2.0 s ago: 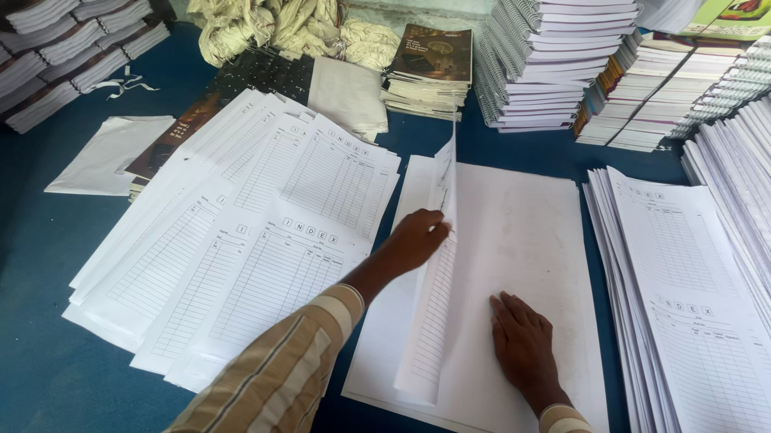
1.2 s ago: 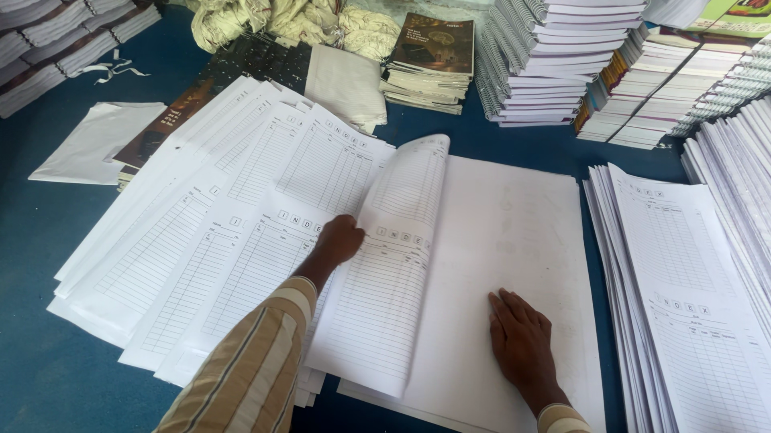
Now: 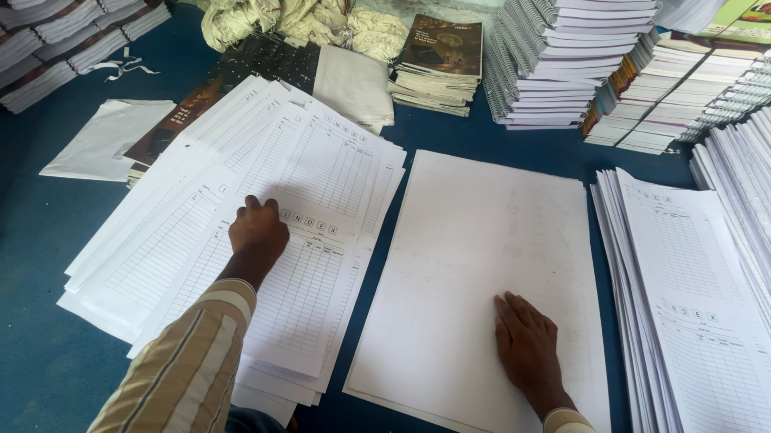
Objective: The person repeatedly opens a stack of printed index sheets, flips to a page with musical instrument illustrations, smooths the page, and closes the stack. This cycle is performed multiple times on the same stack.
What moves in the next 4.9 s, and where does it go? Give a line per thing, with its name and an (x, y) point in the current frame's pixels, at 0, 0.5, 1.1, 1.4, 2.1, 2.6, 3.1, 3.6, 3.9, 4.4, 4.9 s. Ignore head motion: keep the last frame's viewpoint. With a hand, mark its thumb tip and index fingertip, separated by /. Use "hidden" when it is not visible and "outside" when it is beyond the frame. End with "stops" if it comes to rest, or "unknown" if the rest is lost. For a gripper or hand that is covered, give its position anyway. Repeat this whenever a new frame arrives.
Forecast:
printed index sheet with instrument drawings: (488, 277) (488, 277) (488, 277) (488, 277) (488, 277) (487, 277) (494, 277) (510, 279) (511, 279) (499, 278) (499, 277)
left hand: (278, 224)/(271, 213) (332, 239)/(323, 227) (399, 282)/(390, 261) (399, 283)/(389, 254) (399, 284)/(380, 252) (400, 284)/(382, 250) (404, 284)/(385, 251) (391, 275)/(388, 254) (406, 284)/(412, 265) (413, 289)/(417, 270) (419, 289)/(418, 272)
right hand: (501, 321)/(500, 300) (504, 320)/(502, 300) (500, 321)/(500, 301) (505, 319)/(506, 306) (573, 313)/(591, 320) (585, 301)/(595, 307) (605, 290)/(606, 288) (633, 294)/(637, 293) (634, 297)/(646, 287) (594, 275)/(609, 260) (523, 262)/(530, 240)

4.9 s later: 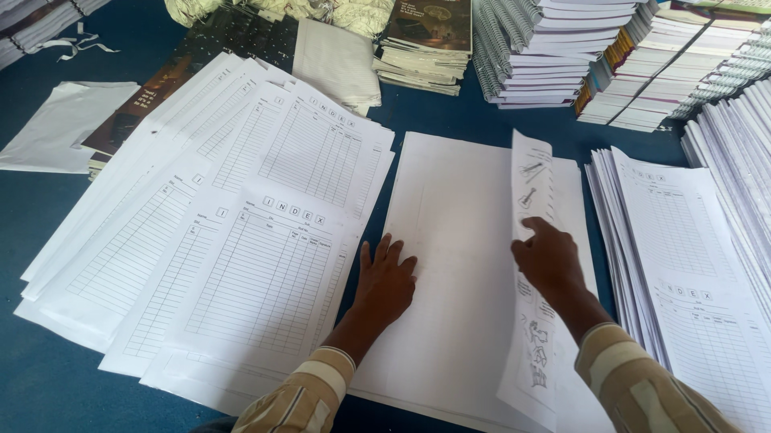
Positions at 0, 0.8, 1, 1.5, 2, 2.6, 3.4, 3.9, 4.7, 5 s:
printed index sheet with instrument drawings: (496, 265) (490, 263) (486, 263) (475, 261) (472, 260) (469, 257) (468, 257) (467, 257) (462, 261) (461, 261)
left hand: (412, 278)/(411, 260) (464, 285)/(428, 285) (463, 285)/(432, 281) (433, 286)/(421, 290) (428, 287)/(413, 273) (420, 282)/(408, 274) (418, 283)/(414, 254) (425, 292)/(439, 265) (452, 283)/(443, 254) (453, 284)/(440, 250)
right hand: (518, 246)/(525, 224) (467, 254)/(478, 225) (463, 254)/(475, 227) (467, 246)/(481, 224) (478, 270)/(511, 232) (472, 276)/(504, 234) (471, 275)/(505, 233) (458, 261)/(465, 238) (461, 270)/(468, 250) (475, 272)/(485, 253)

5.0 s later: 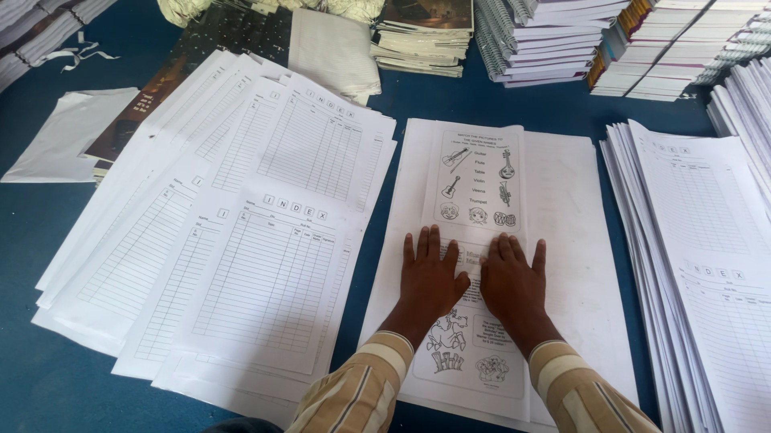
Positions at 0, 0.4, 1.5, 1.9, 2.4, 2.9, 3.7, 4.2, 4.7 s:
left hand: (466, 274)/(451, 239) (465, 273)/(449, 239) (455, 278)/(441, 243) (456, 281)/(441, 244) (456, 283)/(442, 246) (457, 285)/(442, 248) (459, 290)/(444, 254) (462, 293)/(446, 257) (463, 296)/(447, 260)
right hand: (488, 260)/(498, 240) (503, 263)/(520, 244) (487, 260)/(520, 228) (486, 248)/(521, 215) (487, 236)/(523, 204) (489, 225)/(523, 193) (490, 202)/(523, 174) (491, 189)/(524, 162) (491, 179)/(525, 151)

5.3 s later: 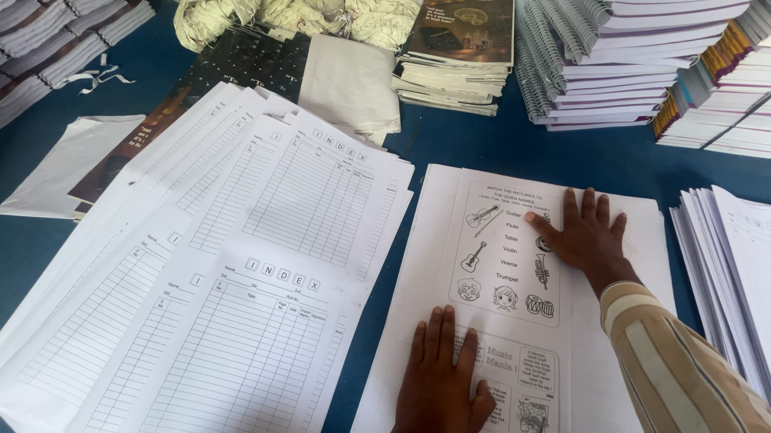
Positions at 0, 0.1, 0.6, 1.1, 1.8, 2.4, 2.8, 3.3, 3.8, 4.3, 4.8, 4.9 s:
printed index sheet with instrument drawings: (502, 327) (503, 326) (502, 325) (501, 318) (497, 311) (495, 308) (491, 308) stops
left hand: (481, 384)/(464, 334) (481, 384)/(465, 334) (482, 380)/(466, 328) (481, 371)/(465, 320) (477, 359)/(463, 311) (478, 353)/(464, 307) (475, 347)/(461, 302) (477, 344)/(463, 297) stops
right hand: (524, 216)/(569, 187) (524, 215)/(568, 185) (526, 229)/(568, 197) (524, 259)/(570, 225) (516, 302)/(565, 263) (511, 336)/(561, 294) (505, 372)/(554, 326) (499, 406)/(549, 357) outside/(544, 387) outside/(540, 389) (538, 359)/(566, 351) (537, 354)/(566, 349)

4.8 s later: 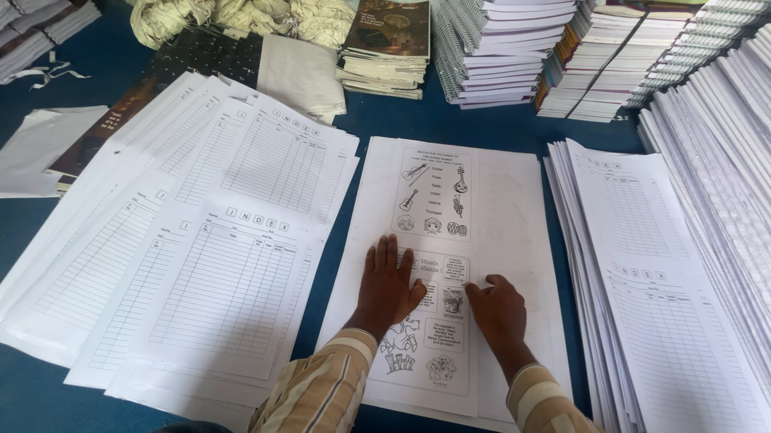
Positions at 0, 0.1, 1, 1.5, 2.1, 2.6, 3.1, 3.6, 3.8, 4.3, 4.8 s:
printed index sheet with instrument drawings: (430, 250) (431, 251) (429, 250) (429, 249) (375, 234) (309, 223) (269, 216) stops
left hand: (420, 279)/(407, 245) (421, 280)/(406, 247) (466, 268)/(441, 273) (463, 272)/(448, 263) (371, 200)/(359, 215) (277, 201)/(269, 218) (223, 215)/(224, 201) (246, 236)/(232, 219) (301, 233)/(288, 223) (360, 266)/(349, 244) (364, 273)/(350, 242)
right hand: (468, 286)/(489, 280) (468, 283)/(490, 279) (477, 283)/(466, 291) (475, 285)/(469, 276) (467, 286)/(474, 275) (467, 290)/(477, 277) (466, 294)/(479, 278) (469, 295)/(483, 277) (470, 296)/(484, 277) (475, 292)/(483, 277) (521, 285)/(526, 274)

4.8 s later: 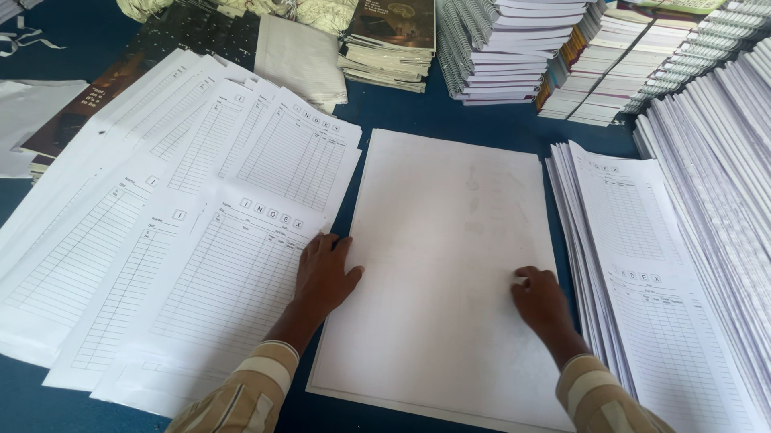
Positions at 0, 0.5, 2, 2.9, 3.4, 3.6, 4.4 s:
printed index sheet with instrument drawings: (448, 261) (448, 261) (467, 259) (460, 256) (465, 253) (459, 252) (432, 246)
left hand: (360, 269)/(346, 237) (359, 270)/(342, 236) (382, 276)/(368, 247) (386, 271)/(388, 254) (428, 272)/(405, 265) (439, 273)/(409, 269) (393, 271)/(387, 267)
right hand: (515, 284)/(519, 273) (536, 284)/(556, 291) (567, 272)/(581, 275) (495, 238)/(502, 250) (450, 244)/(456, 260) (436, 246)/(440, 259) (451, 253)/(470, 224)

